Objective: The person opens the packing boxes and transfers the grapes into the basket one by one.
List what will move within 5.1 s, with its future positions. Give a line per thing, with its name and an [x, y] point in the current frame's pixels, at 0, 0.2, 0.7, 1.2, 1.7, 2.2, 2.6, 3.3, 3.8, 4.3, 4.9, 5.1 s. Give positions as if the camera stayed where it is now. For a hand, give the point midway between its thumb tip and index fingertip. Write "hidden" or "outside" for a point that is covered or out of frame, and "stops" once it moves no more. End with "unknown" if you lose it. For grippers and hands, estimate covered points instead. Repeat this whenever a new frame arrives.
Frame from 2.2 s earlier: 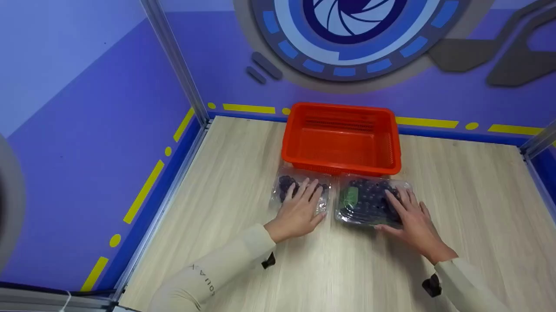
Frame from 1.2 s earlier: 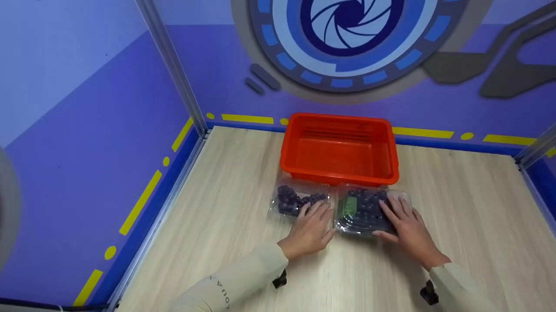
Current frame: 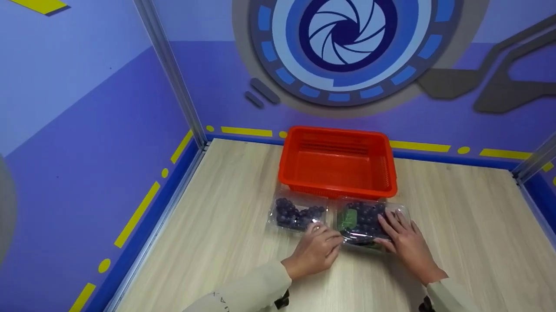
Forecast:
left hand: [344, 245] [346, 249] [352, 259] [352, 258] [350, 254] [356, 246] [355, 237] [354, 228] [354, 230] [363, 233] [372, 231] [374, 232]
right hand: [377, 232] [378, 232] [379, 229] [380, 228] [382, 227] [396, 223] [412, 222] [422, 216] stops

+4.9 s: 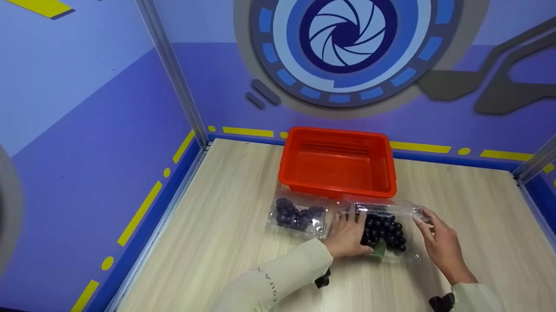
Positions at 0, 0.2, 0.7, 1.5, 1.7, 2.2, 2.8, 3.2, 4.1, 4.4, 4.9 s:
large dark grape bunch with green leaf: [379, 232] [379, 232] [377, 233] [379, 233] [379, 233] [380, 233] [381, 242] [385, 245] [394, 243] [392, 231] [384, 207]
left hand: [371, 232] [373, 232] [376, 234] [377, 232] [377, 231] [381, 234] [379, 251] [382, 257] [387, 248] [386, 236] [380, 212]

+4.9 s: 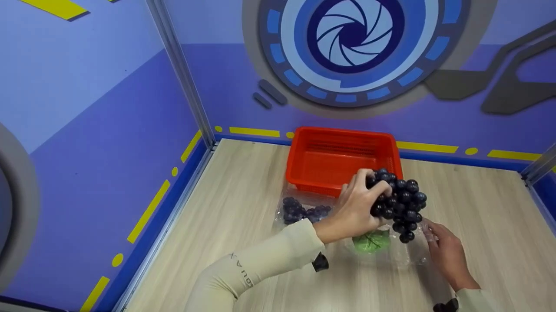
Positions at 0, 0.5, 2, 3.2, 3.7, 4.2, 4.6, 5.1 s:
large dark grape bunch with green leaf: [394, 205] [390, 187] [368, 167] [355, 167] stops
left hand: [388, 211] [387, 195] [369, 169] [369, 191] [371, 209] [362, 243] [348, 257] [345, 258]
right hand: [426, 226] [424, 232] [428, 240] [427, 250] [426, 260] [422, 266] stops

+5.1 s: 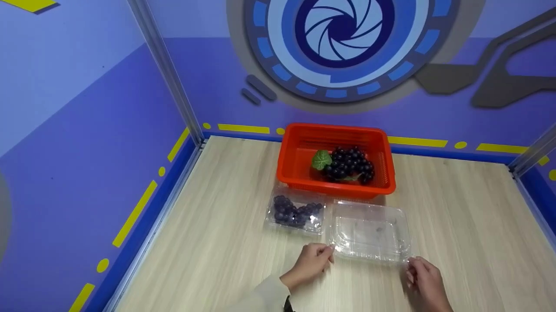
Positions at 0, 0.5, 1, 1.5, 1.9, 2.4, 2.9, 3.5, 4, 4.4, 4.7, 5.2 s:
large clear plastic clamshell box: [369, 231] [369, 231] [370, 230] [370, 227] [369, 226] [370, 226] [369, 226] [369, 226] [372, 222] stops
left hand: [336, 256] [339, 253] [340, 255] [340, 250] [341, 248] [337, 249] [326, 226] [322, 212] [315, 217] stops
right hand: [411, 265] [410, 264] [411, 263] [409, 259] [410, 256] [413, 256] [408, 258] [407, 254] [409, 252] [410, 249] [398, 253] [371, 266]

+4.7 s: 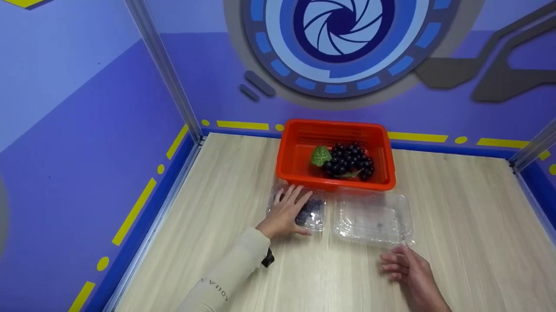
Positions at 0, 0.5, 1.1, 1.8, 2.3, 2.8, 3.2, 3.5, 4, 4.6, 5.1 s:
small clear plastic clamshell box: [296, 208] [298, 213] [299, 217] stops
small dark purple grape bunch: [298, 208] [302, 214] [303, 219] stops
left hand: [314, 216] [316, 217] [316, 220] [316, 222] [317, 222] [319, 223] [321, 226] [323, 227] stops
right hand: [398, 249] [371, 262] [344, 259] [325, 242] stops

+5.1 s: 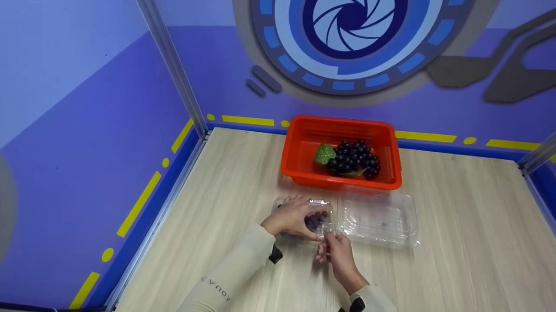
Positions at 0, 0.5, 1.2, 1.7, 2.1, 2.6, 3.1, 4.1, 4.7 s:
left hand: [329, 227] [328, 230] [328, 229] [332, 232] [332, 231] [326, 221] [311, 215] [307, 204] [293, 190]

